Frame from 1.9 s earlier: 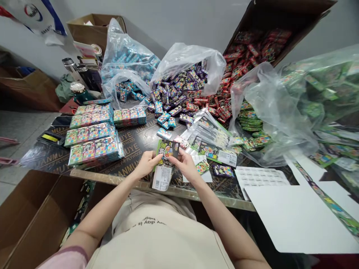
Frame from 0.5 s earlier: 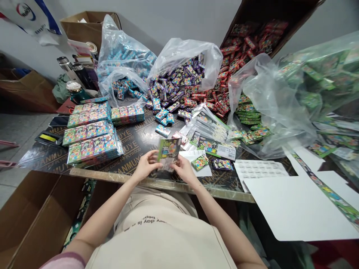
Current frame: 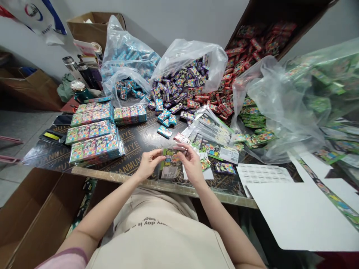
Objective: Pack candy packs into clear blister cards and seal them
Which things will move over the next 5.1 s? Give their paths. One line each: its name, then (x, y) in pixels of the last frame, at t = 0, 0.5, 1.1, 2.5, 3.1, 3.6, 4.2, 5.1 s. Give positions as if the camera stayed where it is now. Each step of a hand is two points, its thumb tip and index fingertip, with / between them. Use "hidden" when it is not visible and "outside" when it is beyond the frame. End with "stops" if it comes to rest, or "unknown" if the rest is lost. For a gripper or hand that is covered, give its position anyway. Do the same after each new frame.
green and black printed clear sleeve: (170, 162) (171, 164) (170, 167) (143, 156) (147, 156) (146, 151) (148, 151) (148, 155)
blue candy pack: (165, 132) (165, 132) (165, 132) (167, 156) (171, 158) (171, 151) (171, 155) hidden
left hand: (166, 156)/(167, 153) (168, 153)/(171, 148) (168, 158)/(170, 159) (166, 157)/(163, 149) (157, 168)/(159, 141) (157, 162)/(155, 134) (157, 162)/(166, 144) (164, 162)/(168, 143)
right hand: (177, 151)/(177, 149) (182, 149)/(181, 149) (180, 156)/(178, 155) (169, 165)/(172, 145) (170, 168)/(176, 150) (172, 160)/(177, 145) (171, 162)/(176, 150) (178, 126)/(179, 120)

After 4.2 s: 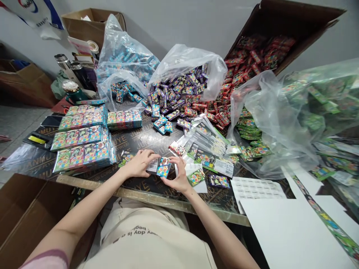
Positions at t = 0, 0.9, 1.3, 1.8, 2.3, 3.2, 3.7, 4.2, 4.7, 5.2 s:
green and black printed clear sleeve: (140, 161) (141, 165) (137, 170) (134, 171) (136, 167) (147, 174) (139, 173) (140, 172) (139, 170) (135, 175)
purple candy pack: (183, 123) (183, 125) (179, 128) (163, 169) (162, 174) hidden hidden hidden hidden hidden
red candy pack: hidden hidden hidden hidden hidden hidden hidden hidden (188, 127) (157, 162)
left hand: (149, 173)/(160, 155) (157, 174)/(162, 154) (158, 182)/(160, 164) (160, 165)/(159, 163) (141, 177)/(144, 150) (151, 183)/(155, 156) (148, 185)/(152, 163) (140, 182)/(141, 171) (140, 182)/(145, 170) (149, 167)/(150, 160)
right hand: (164, 176)/(169, 163) (173, 137)/(175, 130) (173, 133)/(177, 126) (164, 179)/(165, 156) (161, 184)/(165, 163) (185, 173)/(187, 162) (177, 153)/(178, 145) (217, 122)/(221, 112) (191, 131)/(188, 122) (165, 165)/(157, 160)

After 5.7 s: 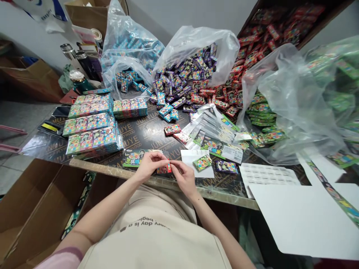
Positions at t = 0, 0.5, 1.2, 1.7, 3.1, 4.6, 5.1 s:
green and black printed clear sleeve: (141, 159) (143, 159) (145, 158) (153, 152) (150, 157) (165, 148) (169, 162)
red candy pack: (164, 167) (166, 168) (177, 157) (171, 149) hidden hidden hidden
green candy pack: hidden hidden hidden hidden (262, 132) (171, 133) (172, 145)
left hand: (169, 161)/(167, 161) (166, 164)/(164, 159) (152, 170)/(159, 148) (159, 163)/(161, 138) (174, 164)/(174, 147) (162, 146)/(163, 141) (161, 141)/(162, 145)
right hand: (173, 164)/(168, 161) (171, 163)/(174, 152) (176, 164)/(182, 147) (175, 156)/(186, 136) (258, 132)/(274, 123) (179, 144)/(195, 126) (186, 142)/(186, 137)

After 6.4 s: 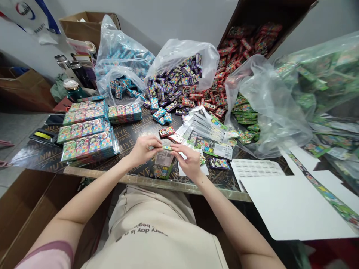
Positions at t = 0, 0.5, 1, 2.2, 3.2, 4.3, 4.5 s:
green and black printed clear sleeve: (164, 163) (161, 161) (160, 163) (160, 162) (159, 163) (140, 146) (138, 142)
left hand: (164, 149)/(165, 150) (159, 150)/(161, 154) (159, 151)/(162, 153) (159, 151)/(161, 153) (161, 151)/(159, 153) (150, 167)/(159, 153) (161, 154)/(163, 147)
right hand: (171, 152)/(170, 151) (187, 150)/(187, 150) (187, 157)/(186, 154) (185, 144)/(188, 146) (158, 152)/(163, 149) (193, 155)/(192, 158) (195, 153)/(193, 154)

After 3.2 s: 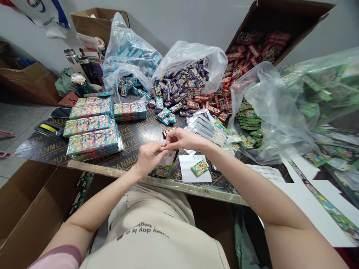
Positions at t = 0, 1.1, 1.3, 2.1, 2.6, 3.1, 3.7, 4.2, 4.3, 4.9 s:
green and black printed clear sleeve: (165, 161) (146, 144) (146, 140) (173, 159) (176, 159) stops
left hand: (167, 150)/(165, 152) (154, 165)/(163, 153) (166, 154)/(168, 146) (168, 143)/(165, 144) (165, 147)/(166, 143) (168, 153)/(169, 147) (169, 152)/(171, 146) (172, 149)/(170, 148) (172, 148)/(169, 148) (171, 151)/(173, 153)
right hand: (165, 150)/(170, 148) (196, 156)/(195, 160) (198, 154)/(196, 156) (177, 145)/(181, 137) (182, 144)/(185, 139) (181, 141)/(184, 137) (180, 136)/(179, 136) (179, 149)/(181, 143) (179, 148)/(181, 143) (180, 155)/(181, 149)

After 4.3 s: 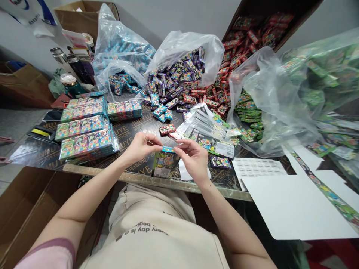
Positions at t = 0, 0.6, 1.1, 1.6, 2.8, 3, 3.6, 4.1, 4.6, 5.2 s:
green and black printed clear sleeve: (165, 162) (165, 161) (162, 161) (162, 161) (126, 99) (124, 102) stops
green and black printed clear sleeve: (215, 146) (215, 146) (215, 146) (215, 146) (215, 146) (215, 146) (215, 146) (221, 147) (207, 143) (161, 161)
left hand: (165, 148)/(163, 148) (165, 150)/(167, 152) (166, 148)/(166, 151) (165, 149)/(164, 152) (137, 102)/(140, 98) (136, 110)/(135, 105) (132, 115)/(133, 92) (155, 179)/(159, 161) (156, 180)/(157, 161) (158, 175)/(169, 164)
right hand: (173, 148)/(175, 142) (175, 154)/(175, 148) (167, 149)/(173, 150) (164, 148)/(172, 148) (171, 165)/(170, 162) (169, 167)/(167, 164) (170, 165)/(168, 167) (202, 153)/(203, 142) (216, 146)/(211, 141) (170, 160)/(171, 147)

